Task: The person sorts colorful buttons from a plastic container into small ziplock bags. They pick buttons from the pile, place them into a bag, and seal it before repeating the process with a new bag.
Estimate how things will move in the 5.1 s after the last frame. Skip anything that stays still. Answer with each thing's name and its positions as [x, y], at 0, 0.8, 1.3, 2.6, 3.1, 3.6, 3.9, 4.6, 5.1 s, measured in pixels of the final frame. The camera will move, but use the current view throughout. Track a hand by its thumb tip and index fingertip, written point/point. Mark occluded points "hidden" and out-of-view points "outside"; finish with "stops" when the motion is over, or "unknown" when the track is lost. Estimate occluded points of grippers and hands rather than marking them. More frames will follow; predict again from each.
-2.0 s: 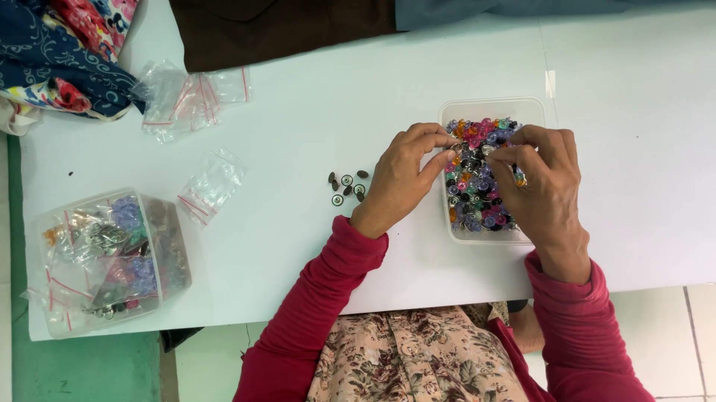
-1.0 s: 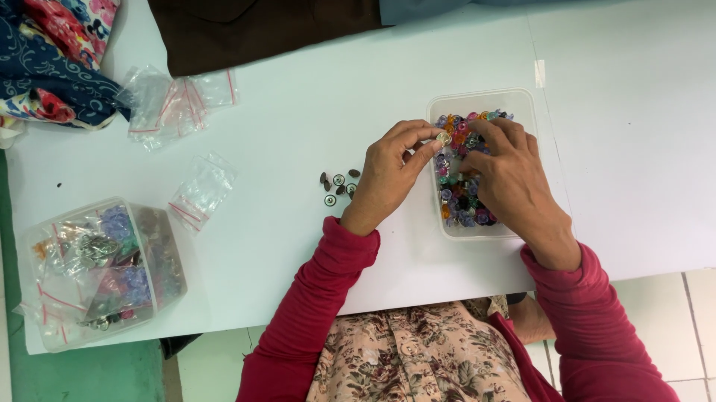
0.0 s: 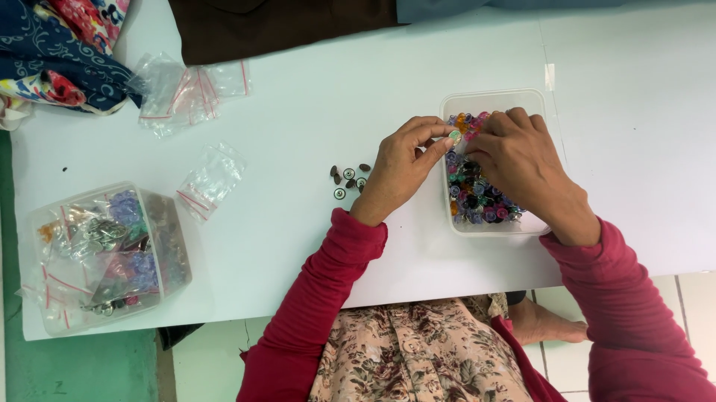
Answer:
bronze metal button: [454, 135] hidden hidden hidden [492, 183] [488, 192] [405, 205] hidden hidden
bronze metal button: hidden hidden hidden hidden [502, 186] [503, 191] [419, 214] hidden hidden
left hand: [449, 141]/[453, 129] [446, 152]/[461, 137] [447, 156]/[461, 137] [447, 156]/[462, 135] [490, 185]/[501, 162] [481, 192]/[493, 171] [403, 207]/[408, 189] [264, 196]/[262, 183] [204, 246]/[187, 226]
right hand: [475, 156]/[476, 153] [518, 150]/[476, 118] [521, 211]/[479, 204] [504, 154]/[503, 142] [506, 193]/[501, 175] [512, 196]/[502, 177] [425, 221]/[416, 204] [309, 182]/[297, 175] [210, 212]/[207, 205]

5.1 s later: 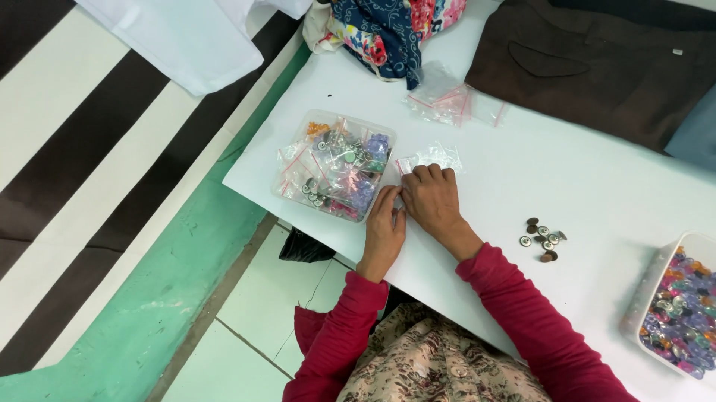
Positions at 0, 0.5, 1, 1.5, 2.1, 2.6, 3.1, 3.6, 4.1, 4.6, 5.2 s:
small clear ziplock bag: [432, 162] [440, 178] [445, 179] [535, 196] [559, 209] [554, 212] [551, 220] [519, 179] [532, 200] [534, 207] [525, 187]
left hand: [400, 208]/[400, 187] [420, 203]/[408, 176] [416, 186]/[418, 177] [533, 205]/[533, 198] [561, 206]/[553, 206] [573, 234]/[580, 179] [567, 239]/[573, 199] [537, 199]/[531, 161] [544, 220]/[543, 180] [548, 229]/[549, 187] [550, 215]/[541, 168]
right hand: [407, 187]/[408, 180] [465, 188]/[459, 185] [475, 199]/[480, 198] [551, 207]/[555, 206] [555, 227]/[573, 211] [559, 220]/[564, 226] [557, 223]/[556, 217] [548, 230]/[549, 216] [545, 233]/[542, 224] [567, 224]/[567, 220] [572, 231]/[571, 222]

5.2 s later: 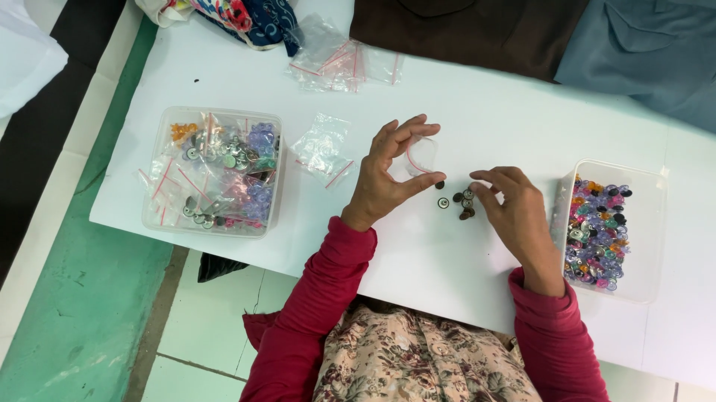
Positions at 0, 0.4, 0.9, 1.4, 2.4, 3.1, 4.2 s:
small clear ziplock bag: [420, 155] [444, 178] [447, 182] [422, 158] [436, 166] [436, 165] [441, 171]
left hand: [448, 182]/[430, 132] [457, 199]/[454, 155] [462, 206]/[457, 161] [449, 179]/[429, 132] [455, 184]/[445, 142] [454, 184]/[444, 142] [459, 191]/[451, 149]
right hand: [476, 186]/[474, 176] [462, 195]/[463, 183] [466, 187]/[466, 172] [441, 205]/[434, 185] [456, 199]/[456, 181] [438, 207]/[436, 203] [468, 207]/[465, 201]

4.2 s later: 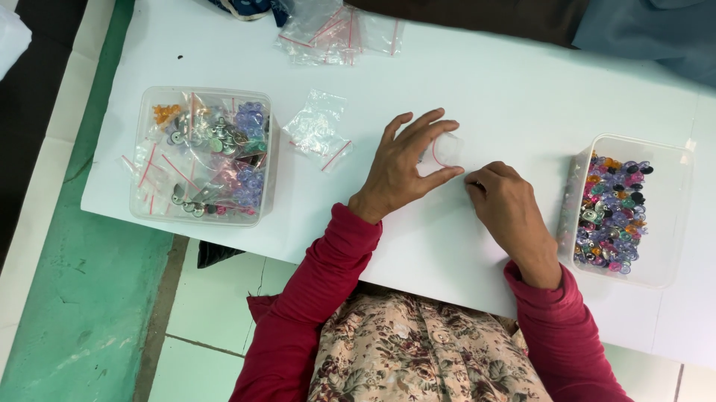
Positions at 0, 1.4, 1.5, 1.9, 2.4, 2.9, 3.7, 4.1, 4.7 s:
small clear ziplock bag: [444, 150] [430, 141] [435, 146] [460, 169] [457, 169] [449, 171] [470, 152] [481, 139] [489, 155]
bunch of bronze metal buttons: hidden [426, 144] [430, 147] [431, 158] [432, 170] [434, 182] [461, 162] [463, 159] [469, 170]
left hand: [463, 171]/[456, 125] [455, 167]/[438, 116] [462, 169]/[447, 117] [474, 188]/[474, 148] [471, 189]/[475, 145] [438, 168]/[479, 134] [456, 168]/[450, 163] [460, 177]/[463, 135] [460, 167]/[458, 161]
right hand: [474, 188]/[470, 181] [477, 203]/[473, 186] [479, 198]/[473, 189] [488, 183]/[481, 176] [498, 162]/[495, 153] [447, 181]/[453, 156] [453, 171]/[465, 169] [463, 169]/[468, 154] [465, 168]/[466, 162]

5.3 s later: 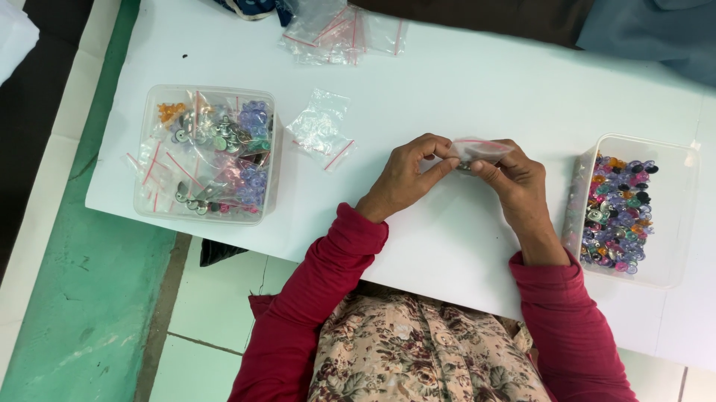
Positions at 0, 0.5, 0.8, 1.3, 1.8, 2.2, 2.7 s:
small clear ziplock bag: [477, 153] [466, 159] [465, 151] [465, 157] [469, 170] [459, 182] [367, 200]
bunch of bronze metal buttons: [464, 164] [465, 166] [452, 164] [463, 162] [458, 174] [455, 190] [371, 203]
left hand: [453, 162]/[448, 165] [455, 161]/[456, 140] [435, 156]/[448, 131] [450, 162]/[452, 154] [452, 179]/[448, 173] [453, 187]/[452, 182] [346, 209]/[350, 203]
right hand: [467, 162]/[467, 160] [468, 166]/[474, 163] [468, 161]/[478, 167] [472, 159]/[473, 157] [464, 167]/[467, 161] [466, 176]/[469, 175] [375, 189]/[374, 182]

